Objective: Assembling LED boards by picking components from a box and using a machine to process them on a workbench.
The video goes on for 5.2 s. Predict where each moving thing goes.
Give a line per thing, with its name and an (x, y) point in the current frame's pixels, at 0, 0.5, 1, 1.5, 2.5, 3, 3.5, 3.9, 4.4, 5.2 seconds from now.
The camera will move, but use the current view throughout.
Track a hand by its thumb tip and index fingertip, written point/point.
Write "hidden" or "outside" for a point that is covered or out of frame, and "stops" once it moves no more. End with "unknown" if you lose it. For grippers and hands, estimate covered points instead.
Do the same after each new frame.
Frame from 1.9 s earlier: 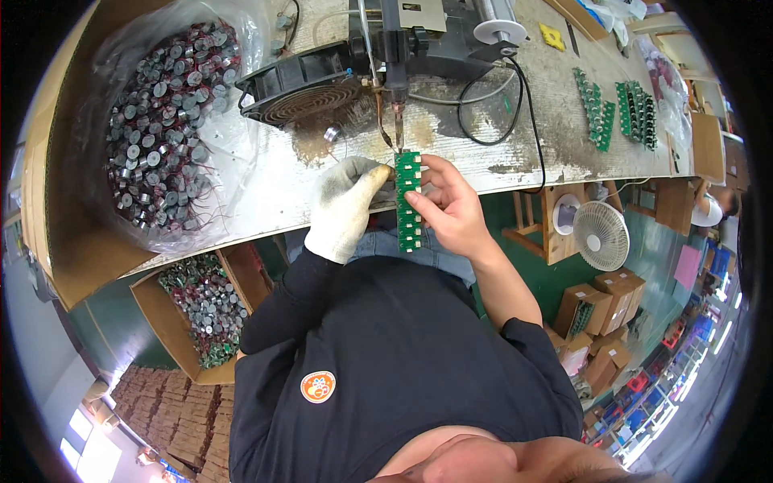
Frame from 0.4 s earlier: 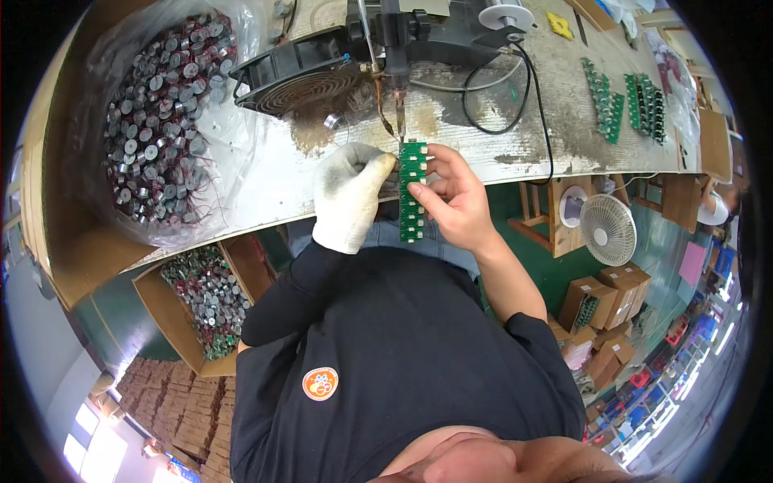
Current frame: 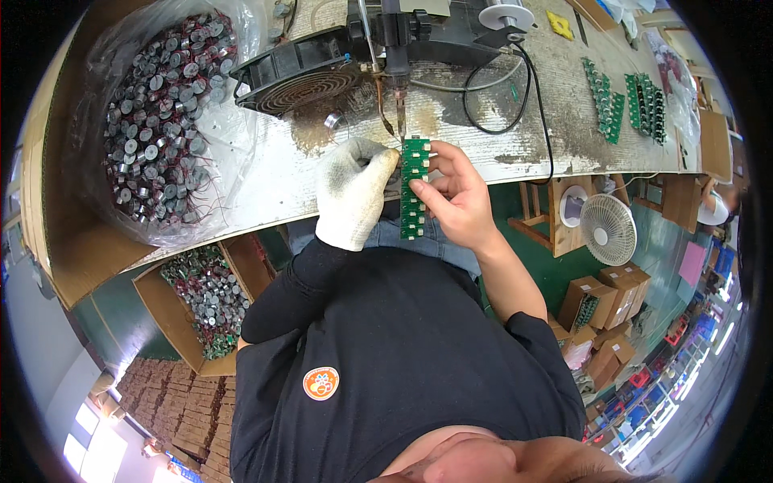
green circuit board strip: (412, 190) (413, 190) (432, 186) (430, 187) (416, 187) (411, 182) (409, 177) stops
left hand: (390, 155)/(388, 158) (390, 156)/(388, 161) (317, 152)/(328, 128) (329, 143)/(327, 130) (370, 168)/(374, 170) (382, 160)/(386, 164) (385, 156)/(387, 162) (385, 154)/(387, 160) stops

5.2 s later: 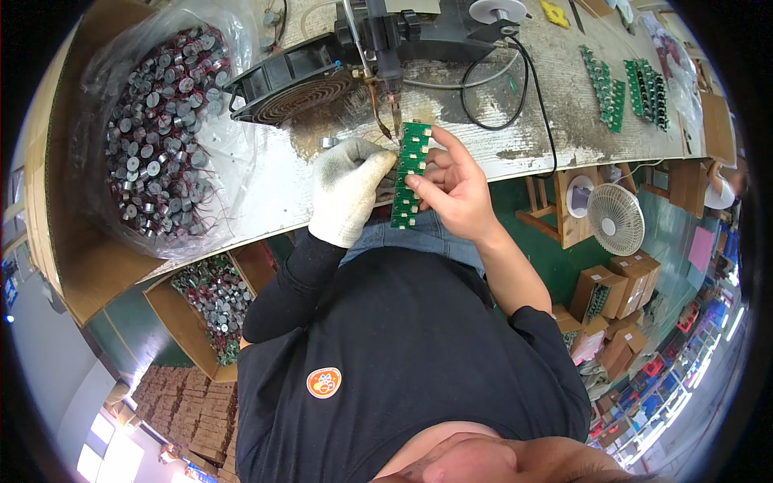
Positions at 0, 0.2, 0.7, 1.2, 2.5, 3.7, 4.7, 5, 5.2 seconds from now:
green circuit board strip: (411, 175) (409, 176) (408, 178) (410, 179) (410, 179) (445, 152) (429, 157) stops
small silver wired component: hidden hidden hidden hidden hidden hidden (264, 179) (248, 195) (254, 180)
left hand: (386, 156)/(387, 158) (384, 156)/(387, 160) (384, 158)/(387, 161) (386, 160)/(388, 164) (387, 152)/(391, 156) (235, 178)/(217, 181) (279, 174)/(265, 180) (264, 175)/(244, 187) (268, 174)/(252, 184)
right hand: (413, 183)/(425, 129) (413, 183)/(423, 129) (412, 185)/(425, 130) (411, 186)/(425, 132) (412, 187)/(426, 134) (445, 157)/(460, 113) (431, 164)/(441, 114) stops

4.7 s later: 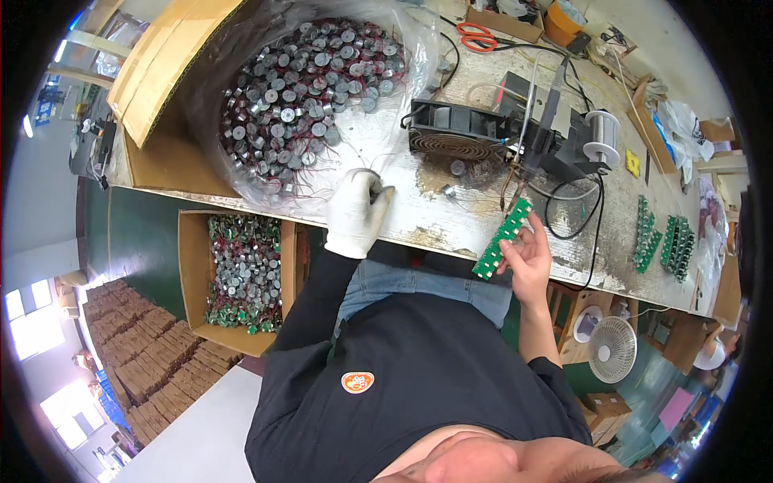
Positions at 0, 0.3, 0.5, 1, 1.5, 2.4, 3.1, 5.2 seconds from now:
small silver wired component: (376, 186) (359, 190) (364, 181) (356, 173) hidden hidden hidden hidden
left hand: (388, 190)/(376, 187) (381, 183)/(360, 182) (378, 185)/(360, 184) (368, 178)/(360, 175) (394, 189)/(395, 179) (477, 221)/(474, 223) (476, 214)/(477, 215) (483, 221)/(480, 221)

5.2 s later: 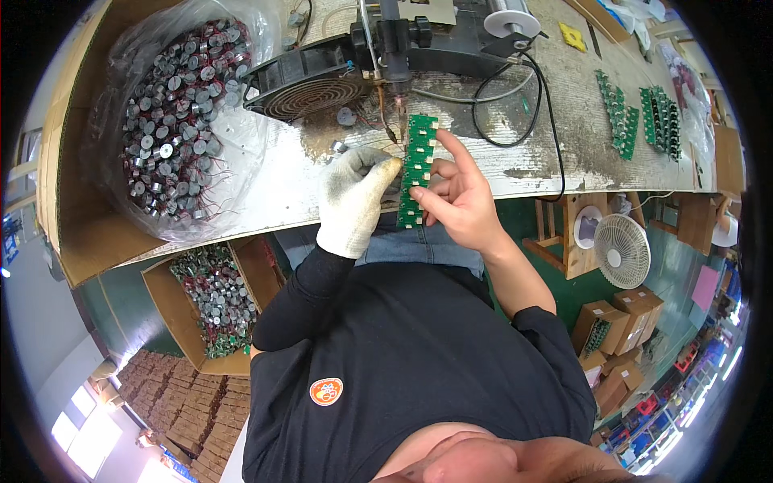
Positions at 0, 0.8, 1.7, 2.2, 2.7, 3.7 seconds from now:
green circuit board strip: (417, 171) hidden (430, 159) (428, 159) (427, 155) (419, 154)
left hand: (393, 162)/(392, 163) (392, 164)/(393, 166) (235, 119)/(222, 118) (230, 130)/(225, 132) (299, 166)/(304, 156) (390, 168)/(394, 171)

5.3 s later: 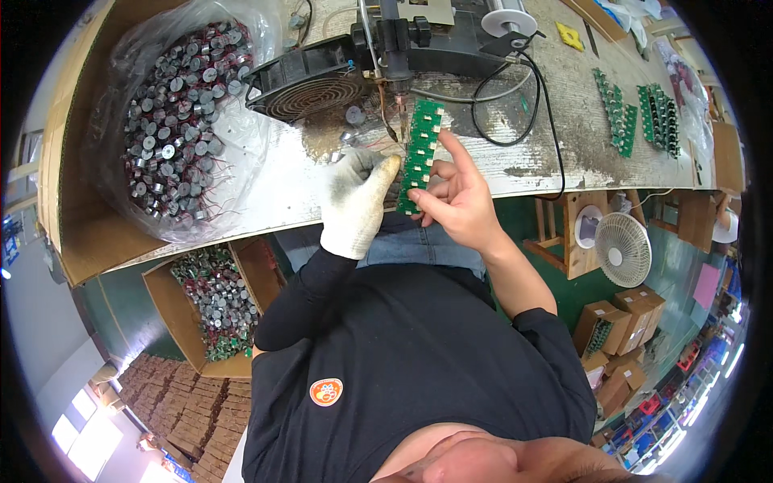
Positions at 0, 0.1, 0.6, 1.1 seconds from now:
green circuit board strip: hidden (417, 158) (434, 147) hidden
left hand: (391, 160)/(391, 165) (391, 162)/(392, 166) (241, 123)/(230, 115) (255, 80)/(244, 72)

